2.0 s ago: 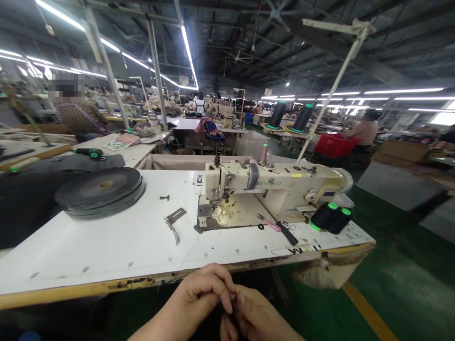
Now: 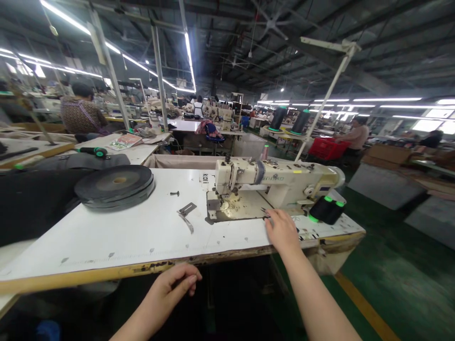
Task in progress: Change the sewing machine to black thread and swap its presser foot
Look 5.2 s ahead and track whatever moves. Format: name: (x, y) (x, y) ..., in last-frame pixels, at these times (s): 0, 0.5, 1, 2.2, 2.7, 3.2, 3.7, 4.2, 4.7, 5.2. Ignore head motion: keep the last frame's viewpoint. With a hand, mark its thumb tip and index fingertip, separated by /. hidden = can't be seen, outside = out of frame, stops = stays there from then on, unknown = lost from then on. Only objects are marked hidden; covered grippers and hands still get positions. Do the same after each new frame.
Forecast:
right hand: (269, 219)/(267, 214) (275, 219)/(270, 218) (263, 218)/(260, 215) (267, 220)/(263, 225) unknown

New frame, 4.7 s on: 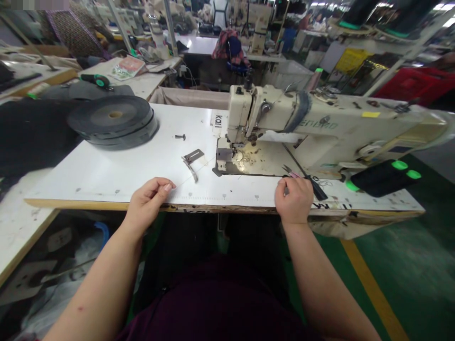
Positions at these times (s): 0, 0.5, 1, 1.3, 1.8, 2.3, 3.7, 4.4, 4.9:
left hand: (171, 186)/(171, 188) (168, 187)/(169, 191) (162, 185)/(164, 188) (142, 178)/(142, 180) (139, 179)/(142, 182) (135, 179)/(139, 183) (134, 179)/(141, 183) (136, 180)/(140, 183) (125, 178)/(129, 183)

